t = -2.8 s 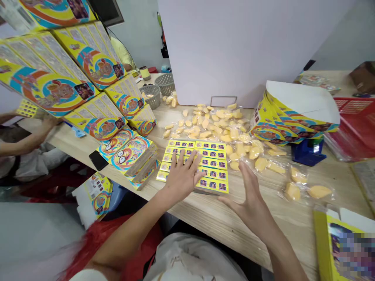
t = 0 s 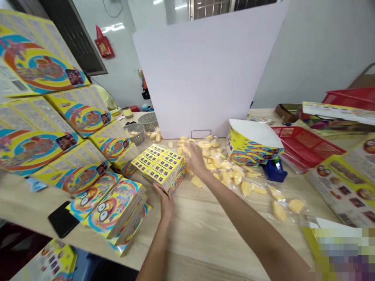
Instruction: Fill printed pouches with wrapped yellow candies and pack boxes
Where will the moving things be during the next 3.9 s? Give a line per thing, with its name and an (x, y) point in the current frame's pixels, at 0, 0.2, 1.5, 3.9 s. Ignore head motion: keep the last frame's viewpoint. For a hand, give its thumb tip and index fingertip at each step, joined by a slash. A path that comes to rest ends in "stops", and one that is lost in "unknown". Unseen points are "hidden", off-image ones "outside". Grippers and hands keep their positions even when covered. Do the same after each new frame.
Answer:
yellow display tray with white interior: (255, 137) (256, 136) (198, 215) (198, 215)
bunch of three yellow candy packs: (116, 208) (116, 208) (120, 209) (177, 204)
pair of yellow candy packs: (124, 228) (124, 228) (125, 227) (108, 253)
right hand: (187, 150)/(187, 142) (229, 135)/(233, 129) (123, 192)/(127, 190) (182, 228)/(186, 194)

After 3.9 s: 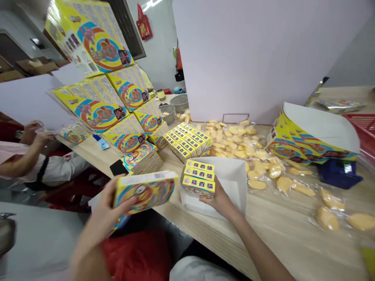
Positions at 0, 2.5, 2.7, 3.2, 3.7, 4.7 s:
bunch of three yellow candy packs: (199, 177) (200, 168) stops
pair of yellow candy packs: (145, 192) (199, 194) stops
bunch of three yellow candy packs: (141, 157) (146, 157) (146, 157) (147, 153) (212, 168) (232, 165)
left hand: (139, 197)/(128, 176) (145, 160)/(148, 166) (141, 157)/(149, 164) (144, 151)/(149, 153) (188, 194)/(183, 130) (206, 164)/(206, 153)
right hand: (201, 198)/(209, 172) (230, 207)/(230, 190) (233, 207)/(233, 190) (238, 209)/(236, 194) (265, 229)/(293, 149) (230, 182)/(242, 159)

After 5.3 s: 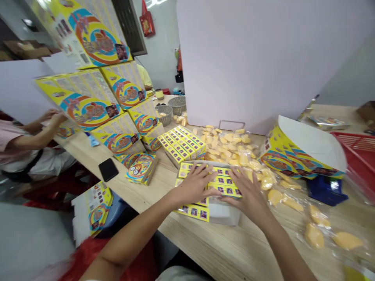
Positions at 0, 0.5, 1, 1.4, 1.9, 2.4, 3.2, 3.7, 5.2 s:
yellow display tray with white interior: (212, 205) (212, 205) (212, 205) (212, 205) (212, 205) (212, 205) (210, 200) (215, 226) hidden
bunch of three yellow candy packs: (189, 173) (189, 173) (189, 173) (189, 173) (189, 173) (189, 173) (194, 176) (221, 194) hidden
pair of yellow candy packs: (193, 208) (193, 208) (193, 208) (193, 208) (193, 208) (193, 208) (183, 202) (193, 191) hidden
bunch of three yellow candy packs: (226, 181) (223, 186) (224, 184) (229, 179) (229, 179) (229, 179) (226, 183) (236, 252) hidden
pair of yellow candy packs: (141, 167) (143, 164) (140, 159) (227, 225) (255, 217) (248, 212) (233, 214) (196, 250) hidden
left hand: (218, 191)/(218, 174) (131, 168)/(137, 169) (139, 162)/(134, 163) (188, 233)/(198, 190) (212, 178)/(213, 168) (252, 219)/(240, 187) (210, 215)/(211, 193) unknown
right hand: (223, 197)/(230, 172) (224, 198)/(229, 173) (224, 197)/(228, 173) (280, 215)/(257, 175) (259, 232)/(251, 216) (243, 224)/(244, 196) (215, 173)/(216, 166) (224, 212)/(219, 211) outside

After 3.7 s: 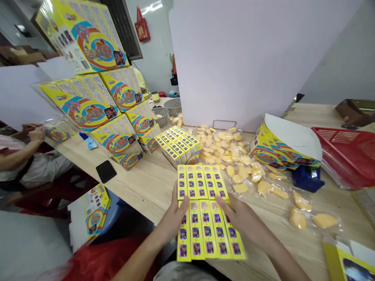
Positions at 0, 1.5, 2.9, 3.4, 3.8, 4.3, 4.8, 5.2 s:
yellow display tray with white interior: (208, 212) hidden hidden hidden hidden (196, 192) stops
clear plastic bag: hidden (345, 154) (326, 157) (345, 154) outside (187, 239) (223, 226) (198, 240)
right hand: (215, 197)/(211, 199) (341, 157)/(347, 156) (331, 165)/(340, 164) (354, 148)/(358, 149) (370, 128)/outside (195, 253)/(184, 234) (213, 215)/(209, 214) (230, 227)/(225, 232)

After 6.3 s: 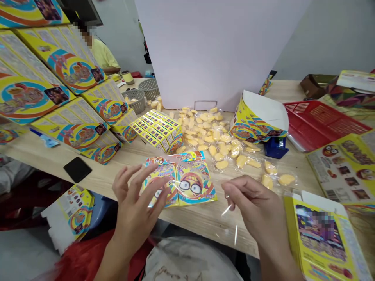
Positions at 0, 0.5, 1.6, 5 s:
clear plastic bag: (202, 211) (202, 208) (208, 225) (223, 217)
left hand: (167, 191)/(172, 183) (195, 189)/(210, 192) (201, 200)/(208, 197) (177, 113)/(202, 113)
right hand: (222, 184)/(222, 192) (219, 198)/(212, 199) (211, 205)/(202, 205) unknown

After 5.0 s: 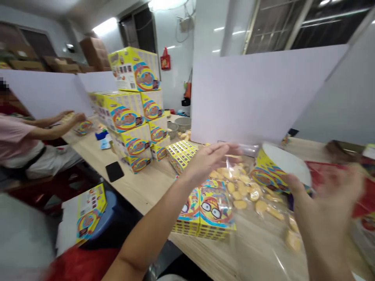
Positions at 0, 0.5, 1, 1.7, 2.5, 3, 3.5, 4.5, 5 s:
yellow display tray with white interior: (204, 211) (204, 211) (204, 211) (204, 211) (204, 211) (204, 211) (204, 211) (207, 230) (207, 198)
bunch of three yellow candy packs: hidden hidden hidden hidden hidden hidden hidden (187, 209) (196, 180)
pair of yellow candy packs: hidden hidden hidden hidden hidden hidden hidden (184, 241) (190, 197)
bunch of three yellow candy packs: hidden hidden hidden hidden hidden hidden hidden (228, 222) (221, 187)
pair of yellow candy packs: hidden hidden hidden hidden hidden hidden hidden (225, 257) (221, 208)
clear plastic bag: (252, 199) (212, 207) (202, 200) (202, 196) (204, 206) (204, 217) (202, 220) (206, 234) (205, 212)
left hand: (236, 146)/(242, 148) (185, 181)/(187, 189) (180, 177)/(179, 186) (182, 177)/(177, 183) (185, 194)/(181, 183) (176, 225)/(174, 225) (176, 240)/(174, 236) (165, 249)/(163, 266) (180, 210)/(179, 217)

